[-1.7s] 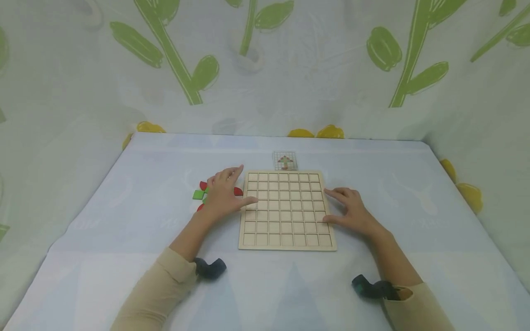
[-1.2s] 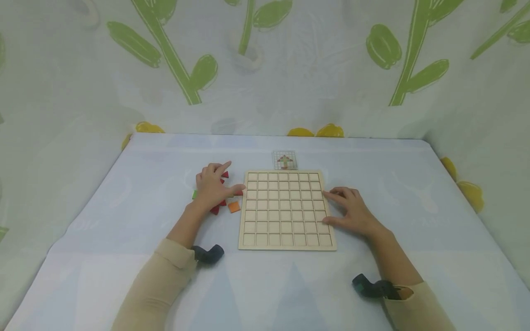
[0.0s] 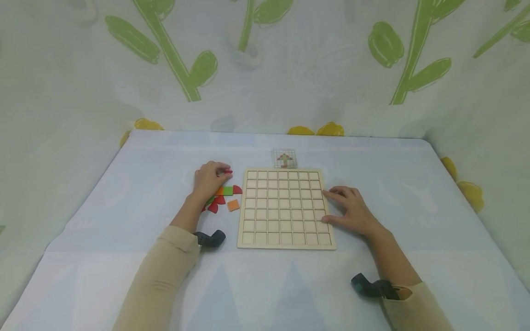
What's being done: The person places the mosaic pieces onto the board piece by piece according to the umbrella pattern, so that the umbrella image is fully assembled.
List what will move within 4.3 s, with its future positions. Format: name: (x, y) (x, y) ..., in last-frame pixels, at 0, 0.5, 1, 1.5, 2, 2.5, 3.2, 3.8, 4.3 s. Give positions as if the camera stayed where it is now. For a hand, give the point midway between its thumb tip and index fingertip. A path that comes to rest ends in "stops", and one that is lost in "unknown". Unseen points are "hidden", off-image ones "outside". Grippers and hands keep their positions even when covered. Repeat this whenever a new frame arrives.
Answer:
red triangle mosaic piece: (227, 171) (229, 172) (233, 173) (244, 175) (257, 180) (269, 180) (280, 183) stops
left hand: (228, 172) (226, 172) (230, 173) (241, 175) (254, 180) (268, 181) (281, 183) stops

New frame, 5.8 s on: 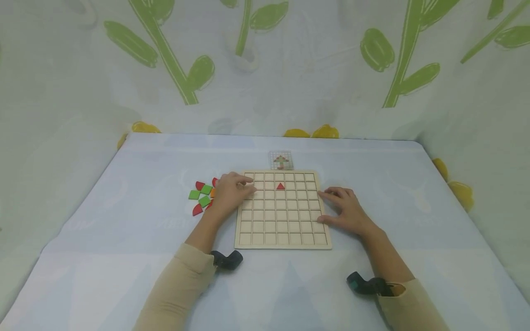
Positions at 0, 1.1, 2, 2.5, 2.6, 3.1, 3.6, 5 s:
red quarter-circle mosaic piece: (215, 182) (215, 182) (217, 179) (219, 176) (220, 176) (227, 176) (239, 177) (268, 188)
left hand: (252, 184) (219, 178) (217, 179) (220, 176) (221, 175) (228, 175) (240, 178) (270, 190)

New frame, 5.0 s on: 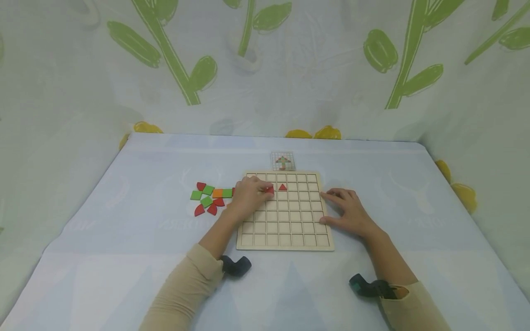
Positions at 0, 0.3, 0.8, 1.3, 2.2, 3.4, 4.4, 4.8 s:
left hand: (272, 191) (275, 193) (275, 195) (274, 195) (251, 193) (234, 190) (241, 191) (244, 194)

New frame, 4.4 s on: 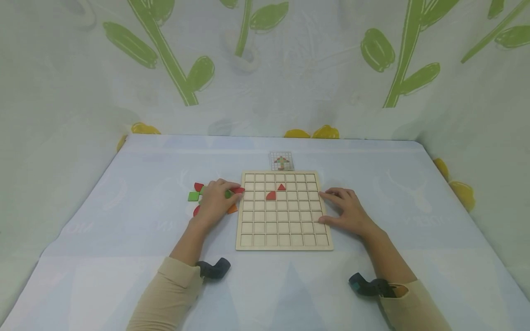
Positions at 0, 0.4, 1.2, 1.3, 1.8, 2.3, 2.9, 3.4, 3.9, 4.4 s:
red quarter-circle mosaic piece: (238, 190) (242, 193) (252, 200) (253, 201) (258, 203) stops
left hand: (239, 191) (243, 194) (253, 202) (254, 203) (258, 205) (260, 205) (260, 206) (248, 197) (228, 183) (205, 179)

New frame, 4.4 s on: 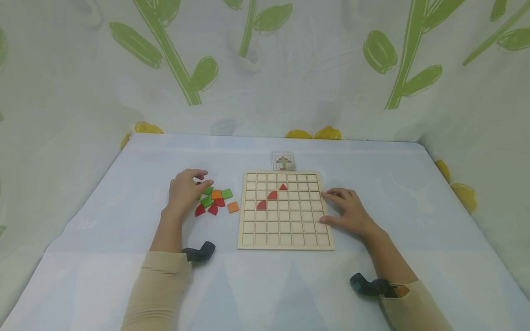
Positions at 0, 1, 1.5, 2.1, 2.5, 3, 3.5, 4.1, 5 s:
red quarter-circle mosaic piece: (200, 183) (201, 182) (202, 179) (203, 179) (205, 179) (214, 180) (231, 182) (251, 187) (280, 192)
left hand: (207, 178) (196, 179) (199, 181) (198, 179) (201, 179) (211, 180) (227, 182) (249, 187) (279, 192)

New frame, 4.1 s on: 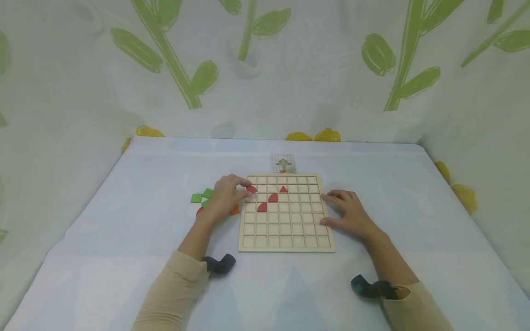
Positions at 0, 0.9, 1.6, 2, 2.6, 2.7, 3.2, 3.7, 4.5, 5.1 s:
red quarter-circle mosaic piece: (251, 189) (280, 195) (295, 198) stops
left hand: (249, 190) (279, 194) (294, 198) (293, 198) (287, 191) (287, 191) (285, 192) (274, 197) (253, 210) (232, 212)

